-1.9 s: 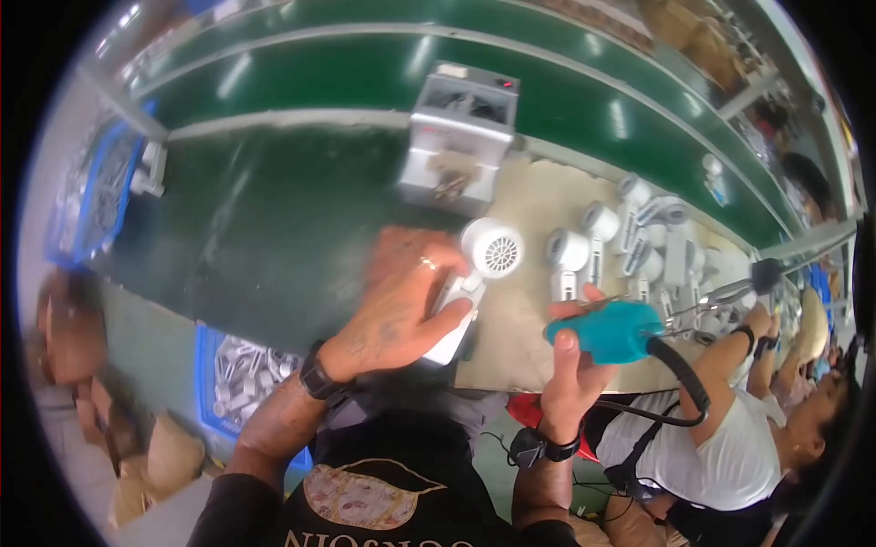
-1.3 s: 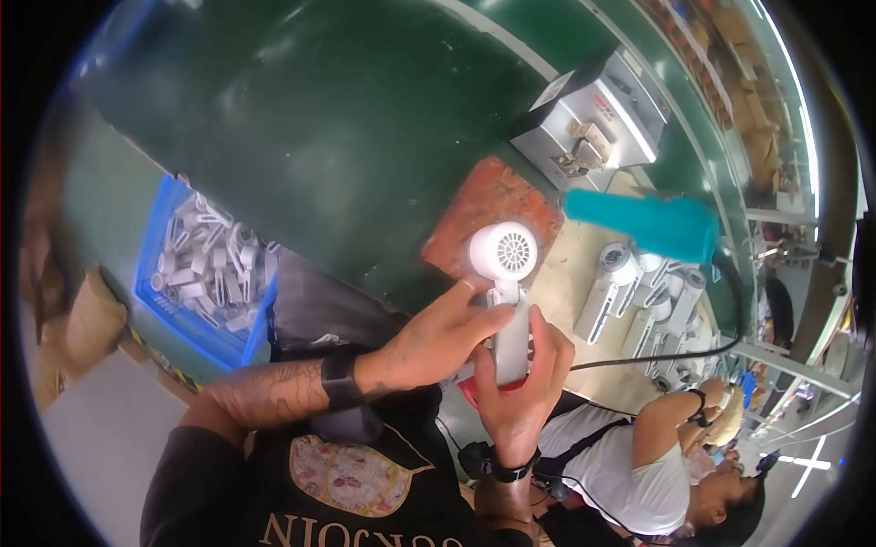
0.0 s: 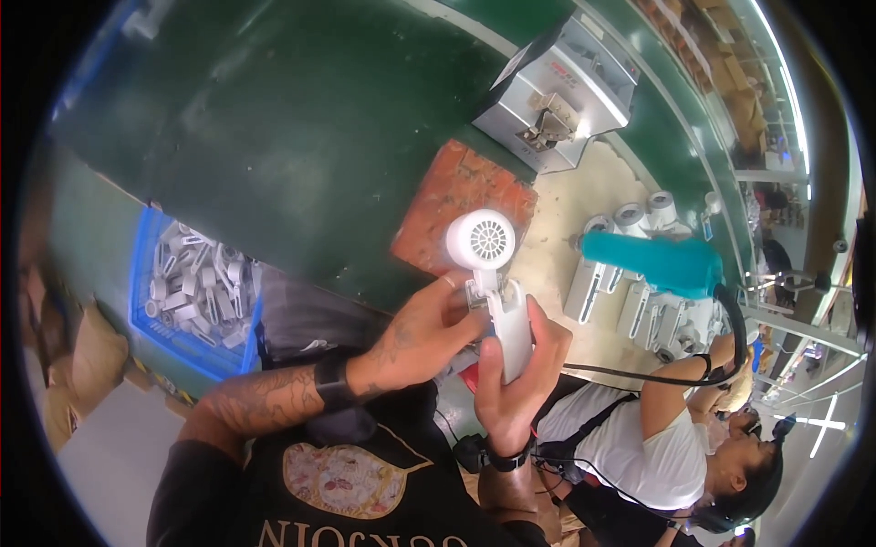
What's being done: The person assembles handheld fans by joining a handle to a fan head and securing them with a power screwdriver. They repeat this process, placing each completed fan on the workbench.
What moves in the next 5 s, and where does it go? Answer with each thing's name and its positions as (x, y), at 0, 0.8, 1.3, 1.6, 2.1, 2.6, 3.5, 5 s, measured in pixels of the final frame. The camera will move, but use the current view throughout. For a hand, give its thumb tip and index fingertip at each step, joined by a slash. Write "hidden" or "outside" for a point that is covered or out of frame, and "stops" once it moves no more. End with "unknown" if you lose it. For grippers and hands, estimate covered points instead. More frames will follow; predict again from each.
teal power screwdriver: (653, 261) (653, 261) (653, 261) (653, 261) (653, 261) (653, 261) (653, 261) (670, 283)
white handheld fan: (493, 283) (478, 282) (481, 287) (483, 282) (471, 287) (448, 245) (392, 141) (520, 254)
white fan handle cover: (512, 332) (540, 338) (520, 342) (499, 324) (483, 326) (474, 299) (390, 201) hidden
left hand: (487, 317)/(490, 285) (491, 317)/(489, 278) (473, 293)/(489, 285) (454, 274)/(486, 282) (487, 303)/(490, 288) (461, 261)/(473, 241) (404, 154)/(409, 141) (514, 266)/(524, 236)
right hand: (490, 341)/(533, 303) (503, 339)/(539, 315) (491, 349)/(539, 322) (480, 331)/(518, 310) (469, 336)/(511, 310) (475, 341)/(480, 309) (548, 233)/(611, 222) (675, 295)/(623, 220)

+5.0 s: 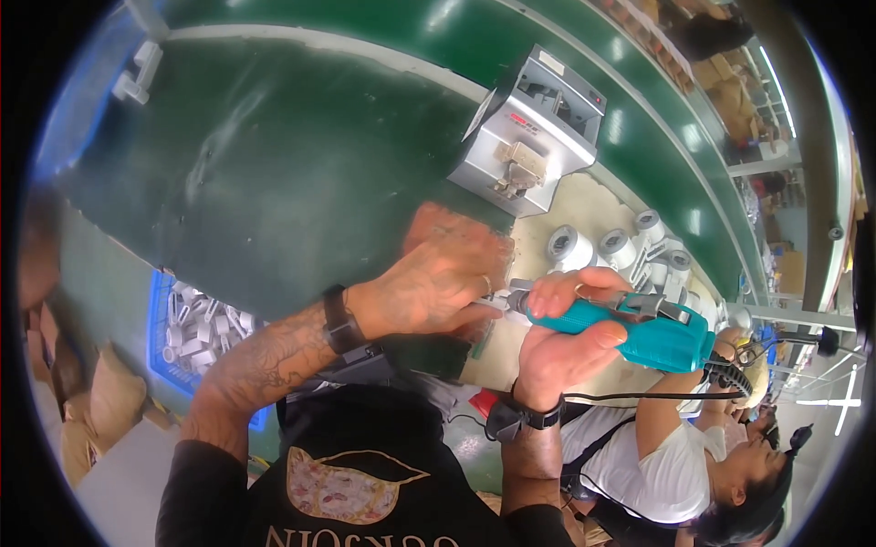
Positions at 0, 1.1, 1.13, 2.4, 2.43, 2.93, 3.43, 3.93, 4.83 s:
teal power screwdriver: (626, 327) (613, 321) (614, 323) (620, 318) (627, 319) (621, 144) (610, 155) (602, 162) (619, 271)
white handheld fan: (498, 301) (491, 307) (492, 308) (496, 296) (499, 294) (495, 279) (490, 275) (492, 285) (500, 288)
left hand: (493, 312)/(500, 283) (486, 310)/(481, 284) (486, 312)/(485, 285) (492, 308)/(495, 281) (492, 305)/(493, 278) (495, 292)/(501, 257) (487, 290)/(504, 258) stops
right hand: (626, 341)/(583, 266) (605, 338)/(570, 253) (604, 340)/(570, 254) (607, 329)/(573, 252) (625, 327)/(584, 255) (605, 115)/(573, 115) (583, 128)/(559, 126) (578, 139)/(555, 137) (602, 257)/(575, 231)

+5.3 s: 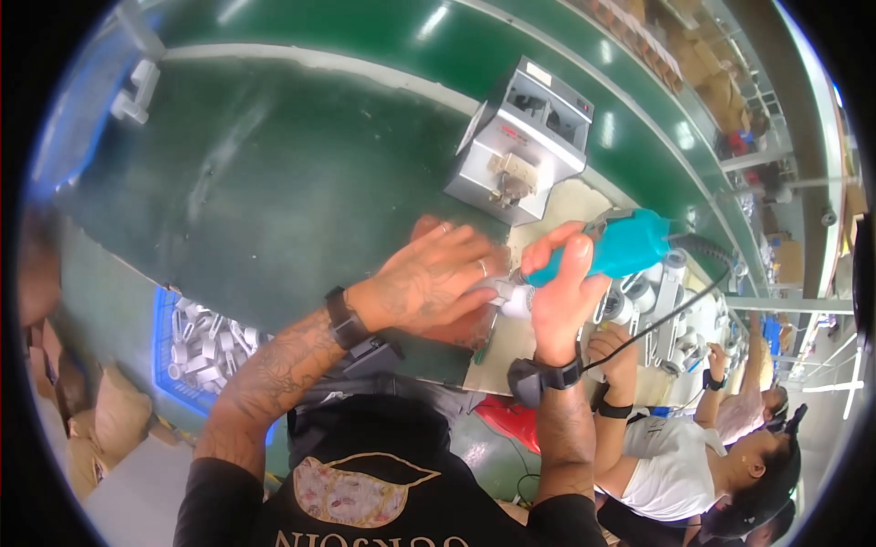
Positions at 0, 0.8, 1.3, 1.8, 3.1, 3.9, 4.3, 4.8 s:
teal power screwdriver: (605, 250) (651, 263) (646, 343) (642, 330) (608, 307) (623, 425) (610, 425) (607, 437)
white handheld fan: (502, 293) (512, 298) (509, 296) (507, 302) (501, 307) (456, 278) (242, 132) (242, 132)
left hand: (485, 295)/(503, 269) (493, 306)/(506, 271) (479, 300)/(501, 272) (484, 301)/(506, 269) (486, 324)/(520, 280) (430, 301)/(440, 281) (395, 195)/(387, 171) (556, 291)/(531, 272)
right hand: (585, 238)/(558, 233) (640, 247)/(603, 220) (649, 347)/(610, 292) (643, 333)/(604, 273) (589, 305)/(565, 270) (630, 444)/(596, 383) (598, 447)/(578, 385) (583, 460)/(571, 393)

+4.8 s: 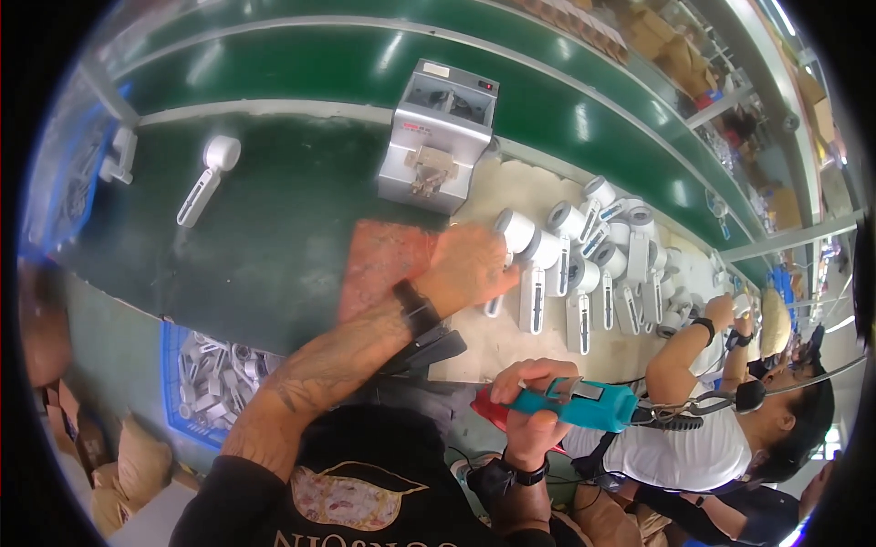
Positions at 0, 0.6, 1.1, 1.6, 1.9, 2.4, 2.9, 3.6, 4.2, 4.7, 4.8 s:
teal power screwdriver: (572, 402) (581, 268) (499, 127) (532, 217) (524, 216) (516, 215) (496, 120) (528, 246) (521, 252) (505, 296) (488, 303)
white handheld fan: (505, 254) (436, 275) (413, 271) (424, 268) (421, 268) (418, 265) (404, 266) (408, 268) (427, 258) (402, 267) (319, 213)
left hand: (512, 271)/(486, 258) (431, 282)/(432, 259) (438, 290)/(443, 254) (437, 288)/(442, 249) (437, 289)/(440, 251) (435, 288)/(438, 250) (434, 286)/(439, 251) (422, 281)/(438, 247) (429, 275)/(446, 244) (352, 274)/(357, 252) (290, 229)/(291, 207)
right hand: (540, 427)/(528, 362) (578, 268)/(523, 226) (469, 115)/(454, 120) (509, 202)/(492, 192) (496, 211)/(482, 197) (485, 212)/(472, 216) (470, 106)/(457, 113) (504, 241)/(488, 219) (473, 254)/(461, 256) (461, 301)/(458, 280) (449, 318)/(450, 291)

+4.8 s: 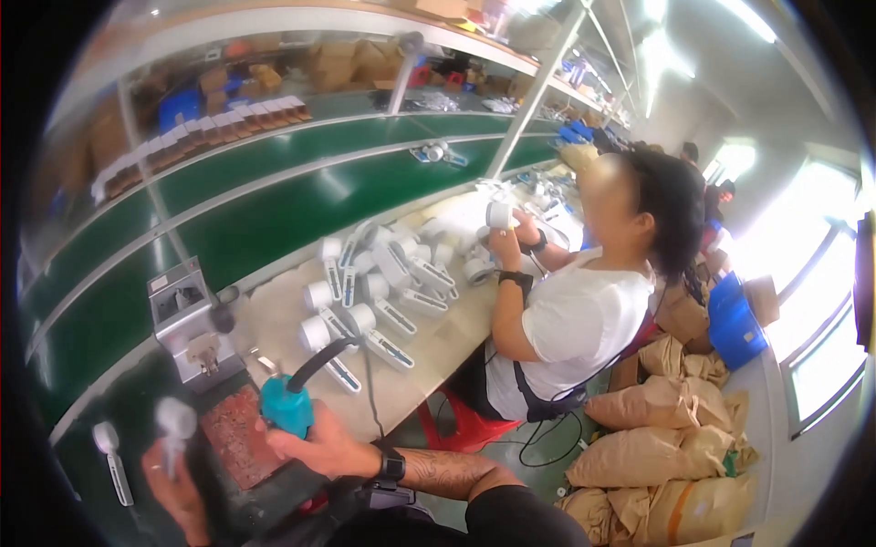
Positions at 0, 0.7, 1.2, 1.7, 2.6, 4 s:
teal power screwdriver: (286, 409) (308, 433) (309, 434) (298, 430) (332, 379) (239, 334)
white handheld fan: (172, 435) (128, 447) stops
white handheld fan: (327, 351) (327, 351) (325, 352) (303, 354) (274, 403) (255, 409)
left hand: (176, 458)/(163, 443) (306, 352)/(280, 358) (320, 340)/(295, 349) (314, 364)/(295, 365) (272, 424)/(259, 403) (267, 418)/(249, 395)
right hand: (269, 439)/(262, 422) (298, 465)/(289, 427) (306, 463)/(293, 422) (298, 457)/(288, 417) (295, 420)/(296, 404) (216, 345)/(222, 339)

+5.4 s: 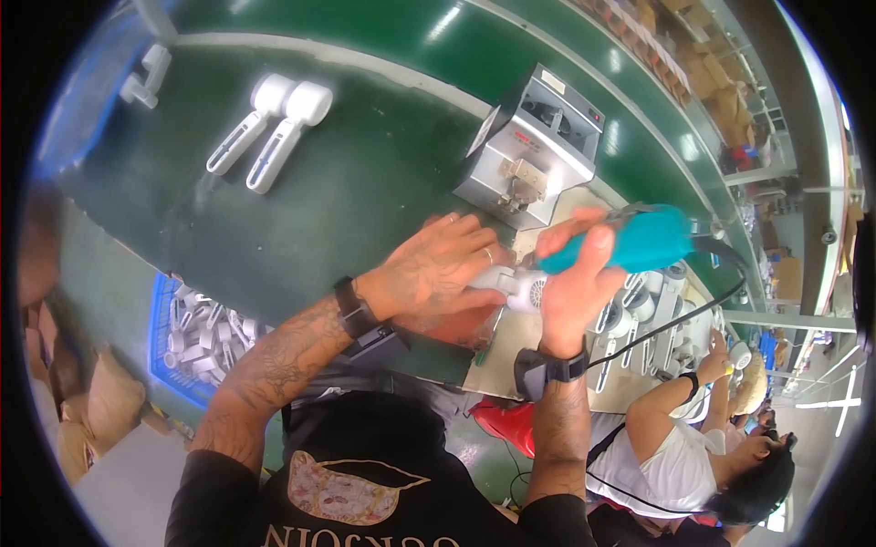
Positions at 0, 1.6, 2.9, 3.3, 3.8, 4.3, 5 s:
teal power screwdriver: (619, 243) (610, 291) (604, 434) (621, 397) (644, 196) (602, 173) (615, 277)
white handheld fan: (506, 284) (504, 280) (326, 129) stops
white handheld fan: hidden (609, 242) (611, 249) (593, 293) (501, 311) (490, 294) (509, 302)
left hand: (497, 294)/(499, 258) (490, 284)/(500, 260) (606, 251)/(590, 227) (553, 287)/(552, 264) (491, 312)/(507, 277) (488, 309)/(504, 267) (491, 308)/(506, 269)
right hand: (604, 223)/(573, 213) (589, 286)/(565, 269) (580, 452)/(566, 395) (604, 409)/(587, 361) (631, 175)/(601, 158) (586, 159)/(561, 154) (596, 263)/(574, 240)

